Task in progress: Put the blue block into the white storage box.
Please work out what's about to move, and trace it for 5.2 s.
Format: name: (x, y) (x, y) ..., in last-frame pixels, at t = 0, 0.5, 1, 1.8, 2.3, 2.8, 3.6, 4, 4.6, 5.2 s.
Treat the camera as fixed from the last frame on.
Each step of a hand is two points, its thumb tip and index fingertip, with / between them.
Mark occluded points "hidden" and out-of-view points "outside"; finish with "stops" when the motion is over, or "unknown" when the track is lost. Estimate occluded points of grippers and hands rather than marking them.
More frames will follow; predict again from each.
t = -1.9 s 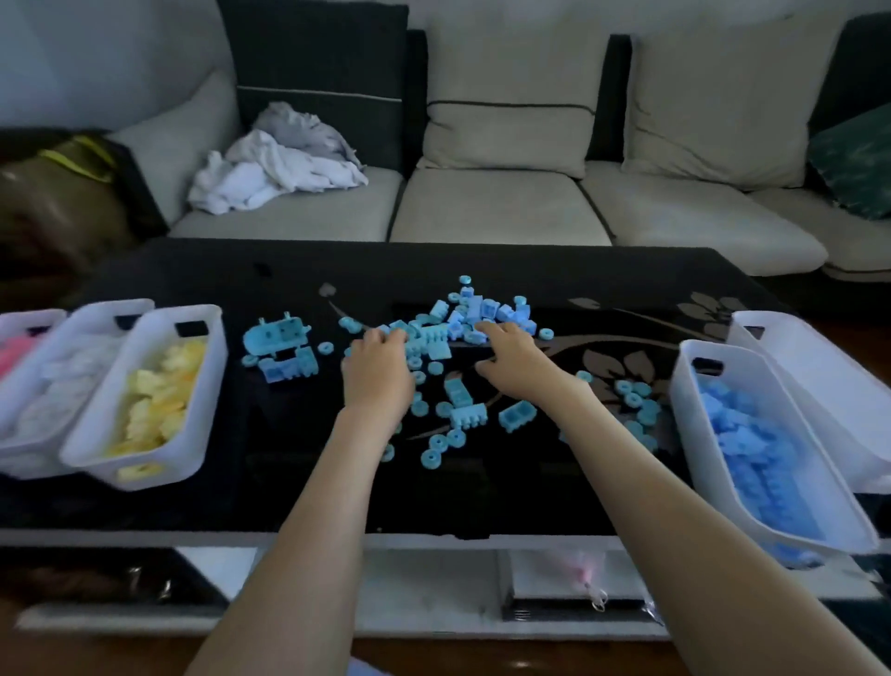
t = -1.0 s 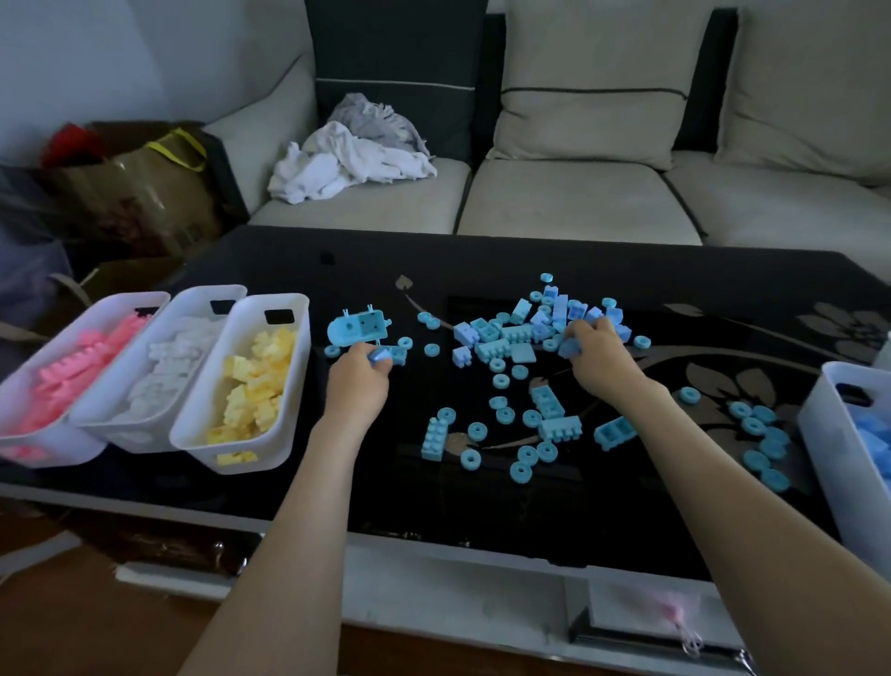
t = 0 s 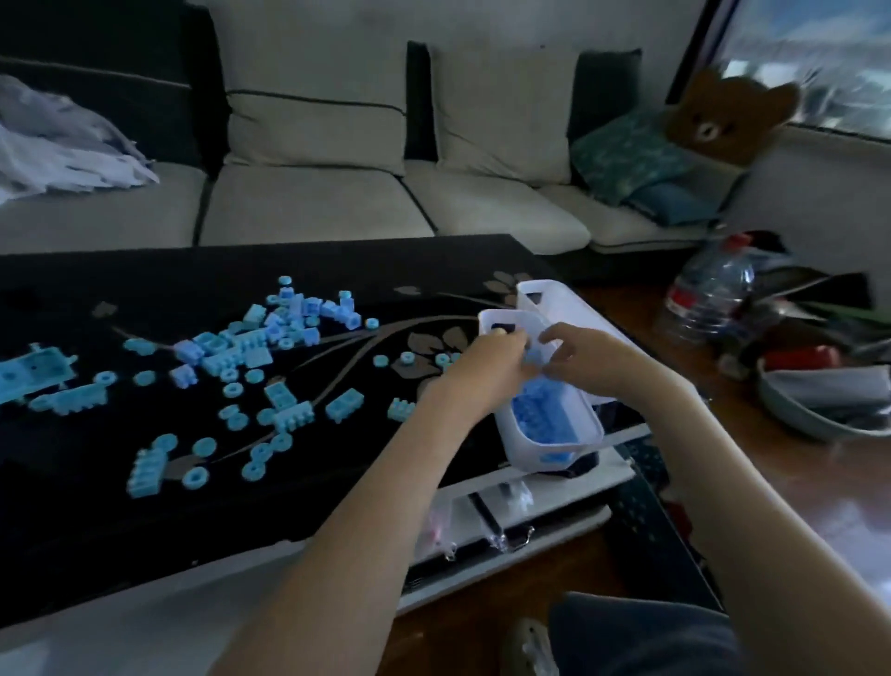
handful of blue blocks: (187, 362) (187, 362) (187, 362) (173, 387) (212, 359) (433, 323) hidden hidden hidden hidden
handful of blue blocks: hidden hidden hidden hidden hidden (294, 315) (294, 315) (294, 315) (290, 307) (315, 299)
left hand: (535, 360)/(525, 344) (461, 335)/(447, 307) (106, 403)/(119, 360) (176, 394)/(161, 375) (174, 370)/(156, 368) (436, 319)/(427, 328) (397, 317)/(404, 305) (222, 344)/(236, 327) (285, 327)/(276, 308) (297, 291)/(293, 285)
right hand: (545, 368)/(537, 343) (472, 324)/(470, 285) (217, 379)/(192, 340) (176, 372)/(154, 383) (211, 357)/(202, 354) (498, 324)/(475, 316) (430, 343)/(421, 291) (301, 349)/(305, 315) (311, 317)/(285, 292) (337, 297)/(321, 285)

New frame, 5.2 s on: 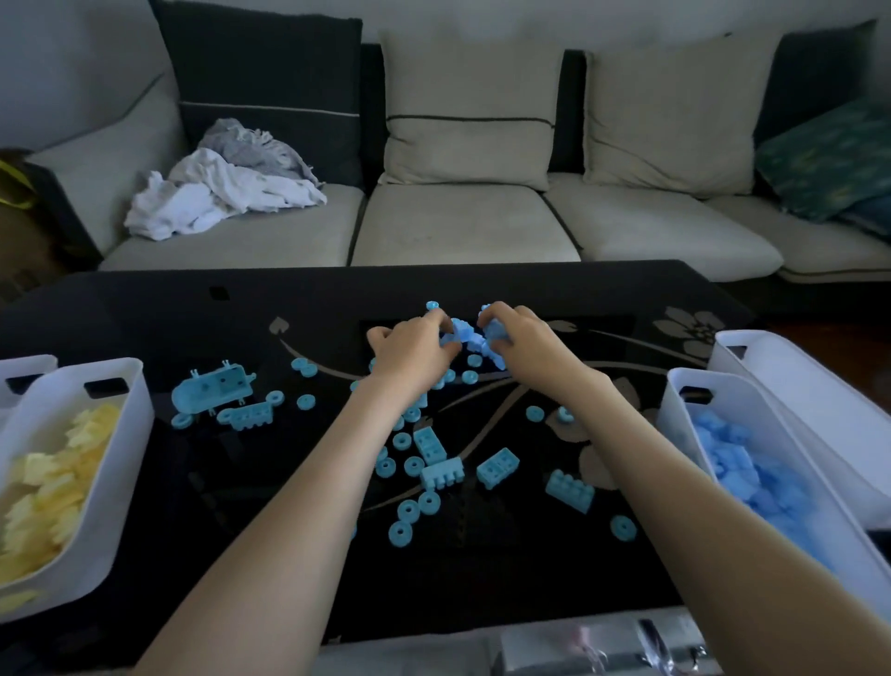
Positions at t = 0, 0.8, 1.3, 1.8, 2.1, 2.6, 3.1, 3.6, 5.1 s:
handful of blue blocks: (473, 337) (726, 434) hidden hidden hidden hidden hidden hidden hidden
handful of blue blocks: hidden (482, 341) (482, 341) (482, 341) (478, 352) (532, 347) (763, 426) hidden hidden
handful of blue blocks: hidden hidden hidden hidden hidden hidden (461, 332) (461, 332) (561, 323)
left hand: (457, 328)/(451, 319) (736, 442)/(721, 395) (526, 388)/(534, 374) (412, 353)/(421, 326) (410, 362)/(420, 353) (473, 334)/(475, 327) (756, 432)/(730, 407) (496, 346)/(514, 346) (530, 314)/(540, 314)
right hand: (497, 337)/(481, 321) (789, 462)/(772, 357) (621, 374)/(599, 305) (495, 361)/(496, 308) (471, 361)/(469, 337) (526, 348)/(509, 348) (759, 429)/(722, 376) (584, 367)/(568, 314) (569, 332)/(581, 334)

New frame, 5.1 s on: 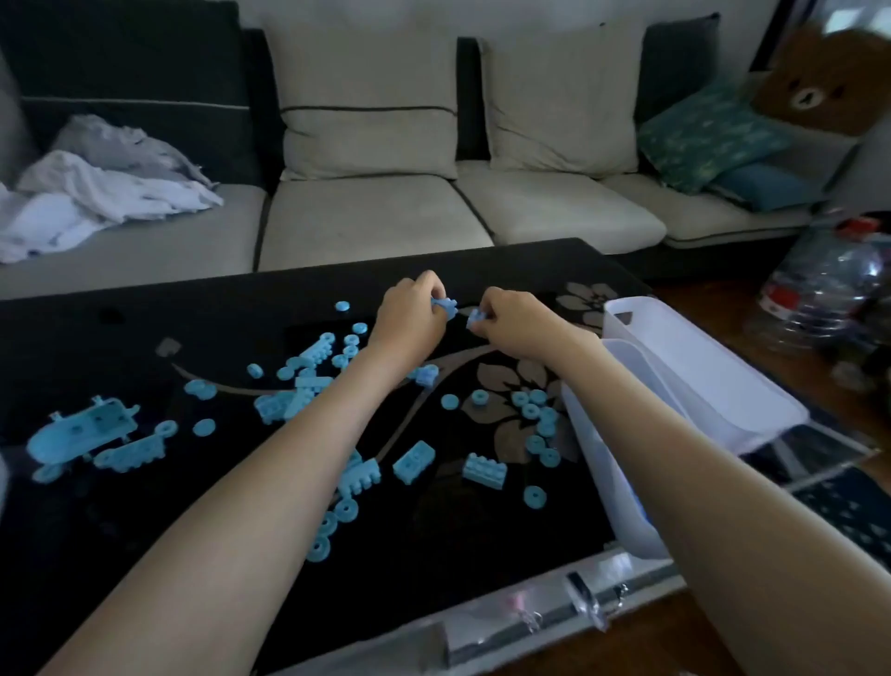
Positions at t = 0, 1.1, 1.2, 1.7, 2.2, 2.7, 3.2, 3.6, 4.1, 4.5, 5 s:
white storage box with blue blocks: (622, 453) (622, 453) (622, 453) (622, 446) (617, 444) (577, 432) (401, 430) (75, 533) outside outside outside
handful of blue blocks: (457, 311) (655, 429) (645, 421) hidden hidden hidden hidden hidden hidden hidden hidden
left hand: (431, 304)/(441, 303) (626, 438)/(643, 397) (626, 432)/(627, 380) (599, 410)/(584, 384) (587, 408)/(574, 367) (538, 396)/(525, 355) (314, 376)/(308, 350) outside outside outside outside
right hand: (469, 319)/(481, 319) (651, 425)/(632, 405) (649, 419)/(645, 416) (646, 414)/(615, 375) (639, 414)/(615, 355) (628, 430)/(628, 443) (465, 421)/(465, 450) (169, 491)/(157, 526) (70, 495)/(56, 521) (57, 442)/(98, 361) (7, 481)/outside

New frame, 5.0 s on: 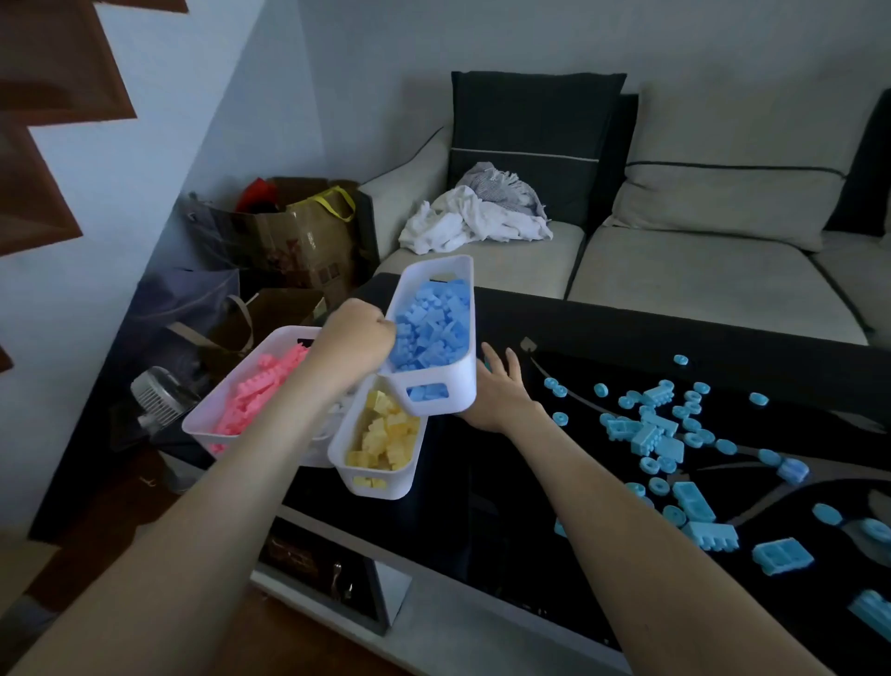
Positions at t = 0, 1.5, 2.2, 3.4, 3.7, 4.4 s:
white storage box with blue blocks: (432, 334) (442, 349) (502, 414) (497, 436) stops
teal toy car base: hidden (586, 414) hidden (642, 436) stops
left hand: (382, 321)/(378, 345) (398, 341)/(395, 349) (450, 395)/(446, 398) outside outside/(883, 582) (718, 470)/(694, 436)
right hand: (447, 398)/(447, 360) (490, 397)/(483, 381) (601, 437)/(600, 417) outside outside (764, 540)/(747, 482)

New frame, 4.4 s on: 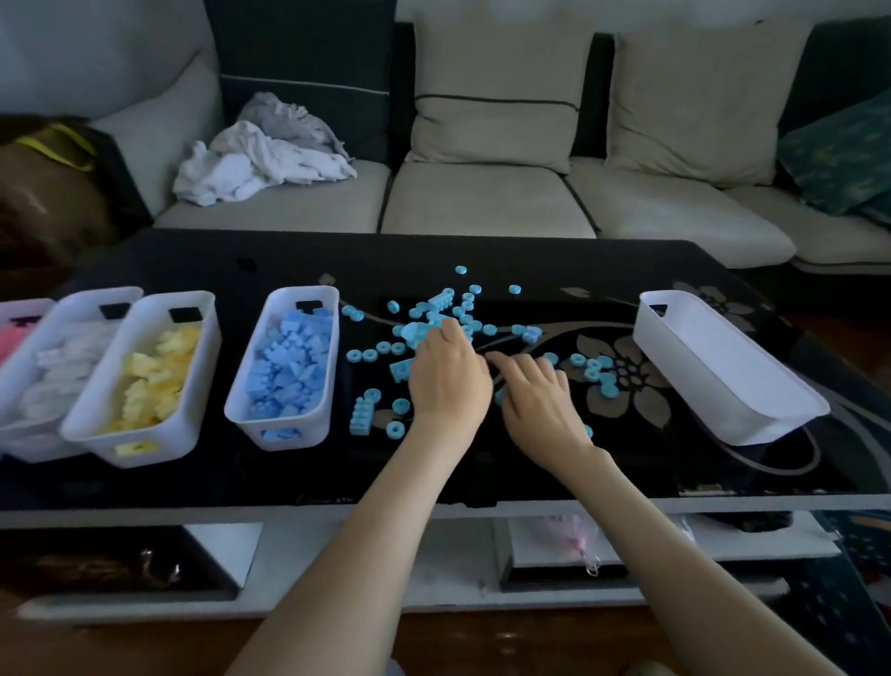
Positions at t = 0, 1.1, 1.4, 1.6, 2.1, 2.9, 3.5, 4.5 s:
white storage box for teal blocks: (724, 367) (742, 362) (720, 361) (708, 402) stops
wide teal studded brick: hidden hidden hidden (707, 409) (747, 382) hidden hidden hidden
left hand: (467, 343)/(449, 321) (572, 356)/(561, 321) (614, 376)/(612, 362) (637, 370)/(634, 358) (732, 401)/(719, 375) (459, 377)/(450, 338) (435, 372)/(428, 367) (717, 383)/(712, 352)
right hand: (505, 387)/(492, 348) (645, 327)/(648, 322) (732, 390)/(726, 398) (691, 383)/(694, 398) (748, 354)/(741, 358) (543, 402)/(529, 356) (529, 404)/(530, 392) (750, 373)/(756, 357)

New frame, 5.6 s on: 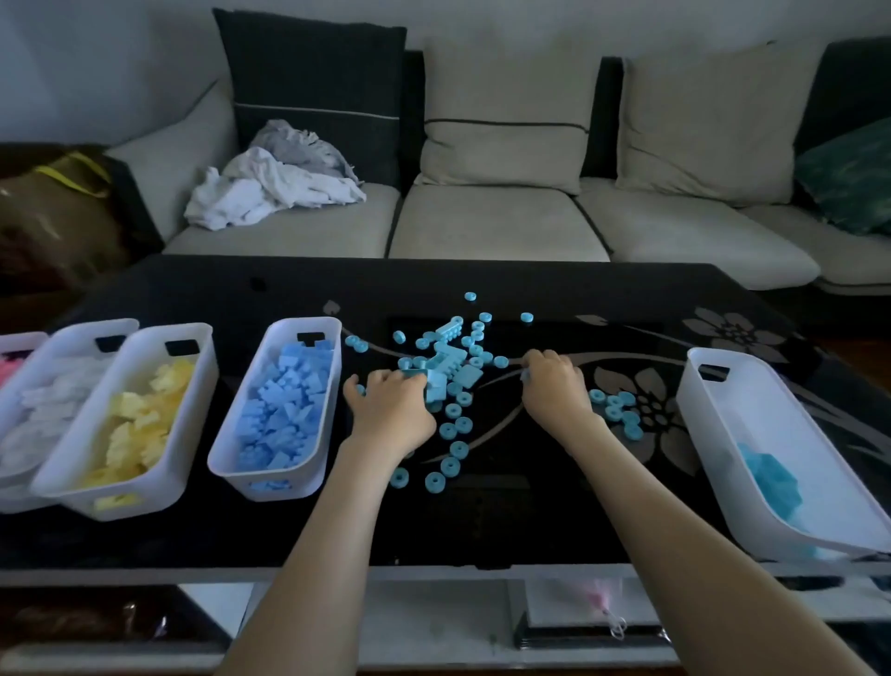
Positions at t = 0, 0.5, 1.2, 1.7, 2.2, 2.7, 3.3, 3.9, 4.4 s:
small blue block: (526, 374) (338, 352) hidden hidden hidden hidden hidden hidden hidden
handful of teal blocks: (450, 348) (450, 348) (450, 348) (450, 335) (450, 347) (457, 358) (456, 365) (456, 378) (632, 329)
left hand: (409, 410)/(421, 394) (251, 367)/(271, 331) (378, 342)/(388, 325) (428, 358)/(437, 357) (443, 363)/(438, 356) (450, 383)/(433, 378) (445, 371)/(438, 375) (415, 363)/(429, 358) (560, 323)/(568, 319)
right hand: (534, 372)/(529, 359) (327, 360)/(323, 328) (468, 341)/(436, 314) (445, 334)/(454, 331) (456, 348)/(456, 335) (460, 372)/(454, 371) (452, 385)/(457, 374) (451, 400)/(455, 383) (613, 346)/(623, 333)

